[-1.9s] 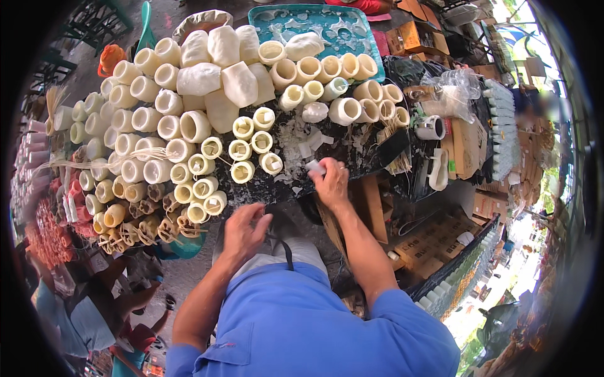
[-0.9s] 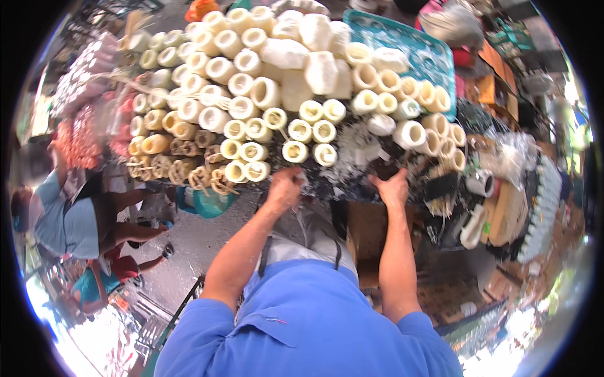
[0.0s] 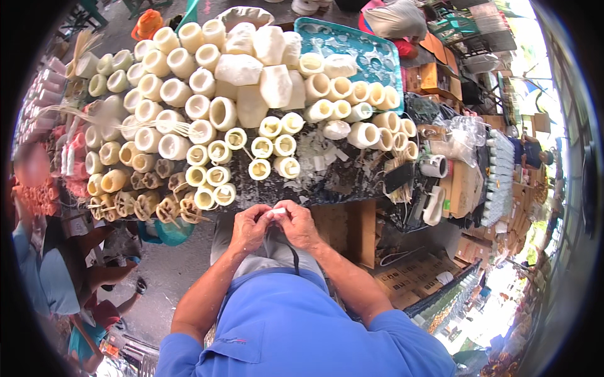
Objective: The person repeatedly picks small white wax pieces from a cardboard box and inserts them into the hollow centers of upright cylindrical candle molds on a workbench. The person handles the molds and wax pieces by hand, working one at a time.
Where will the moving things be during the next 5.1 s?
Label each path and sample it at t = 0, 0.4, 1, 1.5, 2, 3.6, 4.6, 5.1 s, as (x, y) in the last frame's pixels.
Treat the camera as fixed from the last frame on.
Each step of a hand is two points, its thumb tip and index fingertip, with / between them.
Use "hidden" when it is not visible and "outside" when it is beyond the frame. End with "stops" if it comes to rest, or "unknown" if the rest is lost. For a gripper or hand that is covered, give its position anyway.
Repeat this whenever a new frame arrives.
small white wax piece: (277, 213) (283, 215) (276, 223) (282, 219) (293, 235) (211, 182) stops
left hand: (271, 213)/(273, 212) (276, 211)/(276, 212) (281, 224)/(278, 221) (282, 219)/(279, 217) (286, 237)/(282, 234) (194, 169)/(196, 155) (201, 152)/(204, 148) (187, 195)/(184, 192)
right hand: (274, 213)/(274, 209) (282, 215)/(279, 210) (285, 229)/(283, 219) (283, 219)/(279, 217) (295, 231)/(293, 226) (214, 181)/(218, 174) (206, 165)/(209, 159) (208, 192)/(210, 180)

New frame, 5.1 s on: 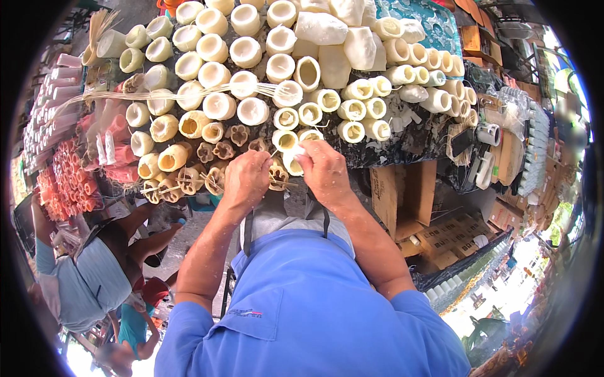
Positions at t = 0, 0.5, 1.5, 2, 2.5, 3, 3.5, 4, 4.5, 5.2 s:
flat metal scraper blade: (416, 139) (416, 139) (416, 139) (416, 139) (416, 139) (416, 139) (417, 137) (390, 172) (361, 169) (354, 160)
small white wax piece: hidden hidden (388, 156) (353, 193) (366, 190) (340, 159) stops
left hand: (272, 162)/(267, 159) (277, 151)/(276, 150) (277, 139)/(277, 135) (353, 202)/(347, 181) (363, 191)/(359, 181) (343, 161)/(332, 154) (347, 165)/(339, 149) (343, 160)/(335, 152) (338, 160)/(338, 150) (333, 162)/(331, 148)
right hand: (299, 158)/(301, 145) (356, 161)/(361, 154) (386, 157)/(383, 152) (351, 194)/(348, 188) (370, 195)/(375, 182) (401, 147)/(418, 141) (409, 135)/(409, 135) (383, 177)/(384, 174) (352, 178)/(354, 181) (342, 174)/(342, 174)

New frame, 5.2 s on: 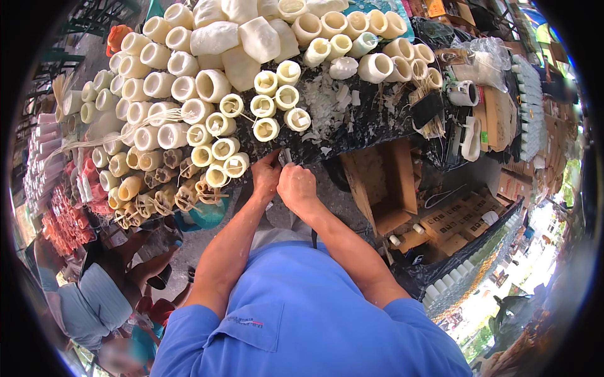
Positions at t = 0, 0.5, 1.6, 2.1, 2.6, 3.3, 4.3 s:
flat metal scraper blade: (286, 158) (346, 148) (367, 115) stops
small white wax piece: (285, 156) (285, 155) (261, 172) (242, 160) (224, 149) stops
left hand: (281, 164)/(278, 150) (285, 159)/(278, 151) (206, 193)/(183, 178) (193, 162)/(191, 148) (204, 184)/(198, 161) (203, 185)/(203, 181) (186, 157)/(186, 156)
right hand: (286, 175)/(289, 175) (342, 158)/(348, 151) (268, 177)/(268, 168) (222, 162)/(215, 157) (275, 169)/(276, 162) (241, 167)/(237, 158) (348, 105)/(355, 105)

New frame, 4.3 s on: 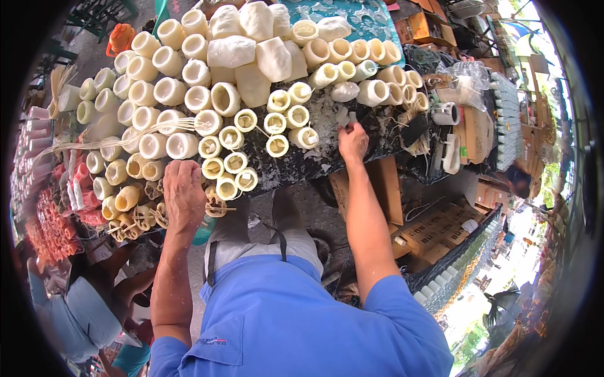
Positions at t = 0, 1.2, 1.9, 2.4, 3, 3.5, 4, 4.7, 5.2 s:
small white wax piece: (351, 119) hidden (213, 168) stops
small white wax stick: hidden hidden (352, 117) (342, 116) (257, 201) (255, 214) hidden hidden hidden
small white wax stick: hidden hidden hidden hidden (349, 119) (349, 119) (354, 119) (291, 193) hidden
left hand: (197, 169)/(197, 167) (205, 160)/(204, 160) (213, 192)/(212, 186) (233, 208)/(222, 197) (230, 204)/(228, 201) (222, 200)/(219, 196) (221, 188)/(218, 180) (229, 199)/(228, 193) (220, 188)/(219, 182)
right hand: (344, 126)/(349, 125) (224, 177)/(220, 170) (334, 139)/(338, 146) (336, 117)/(347, 121) (266, 207)/(268, 198) (252, 218)/(255, 210) (353, 122)/(357, 124) (300, 196)/(303, 186) (237, 199)/(228, 188)

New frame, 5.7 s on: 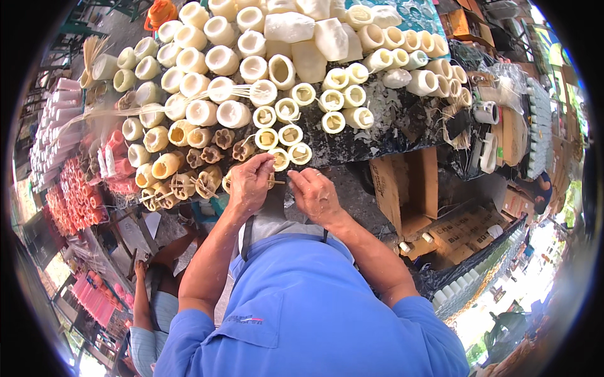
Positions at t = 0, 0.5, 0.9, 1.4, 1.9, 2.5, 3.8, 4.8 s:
white wax chunk: hidden hidden hidden hidden hidden hidden (394, 178) (340, 202)
left hand: (268, 164)/(269, 158) (264, 176)/(262, 163) (324, 222)/(324, 210) (334, 211)/(333, 200) (336, 214)/(334, 202) (337, 216)/(335, 205) (347, 212)/(343, 201) (341, 206)/(335, 206)
right hand: (293, 184)/(291, 176) (384, 206)/(384, 210) (377, 177)/(384, 175) (375, 168)/(382, 167) (373, 163)/(371, 159) (371, 159)/(366, 156) (395, 170)/(394, 168) (339, 199)/(338, 201)

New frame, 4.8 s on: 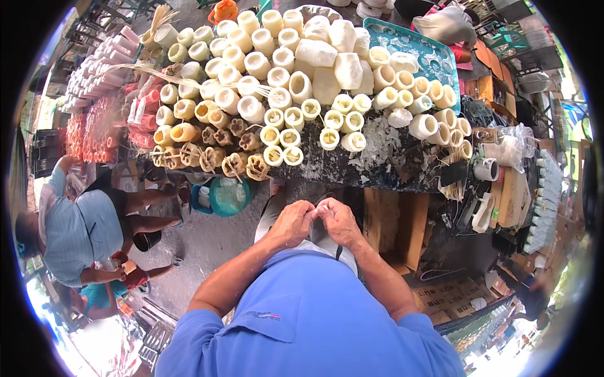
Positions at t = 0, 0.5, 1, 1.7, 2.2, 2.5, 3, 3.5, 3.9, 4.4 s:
white wax chunk: (318, 210) (283, 198) (284, 186) (278, 174) (270, 159) (274, 164) (275, 160) (275, 157) (272, 180) (269, 188)
left hand: (317, 212)/(313, 213) (280, 201)/(279, 195) (266, 177)/(264, 160) (271, 153)/(272, 150) (275, 150)/(277, 148) (275, 148)/(276, 148) (270, 143)/(272, 141) (266, 159)/(268, 150) (272, 183)/(273, 178) (267, 190)/(269, 190)
right hand: (318, 206)/(317, 210) (285, 197)/(286, 194) (284, 190)/(288, 186) (277, 181)/(283, 174) (267, 163)/(274, 159) (270, 170)/(276, 163) (273, 167)/(275, 156) (277, 160)/(282, 156) (276, 181)/(276, 178) (276, 182)/(270, 186)

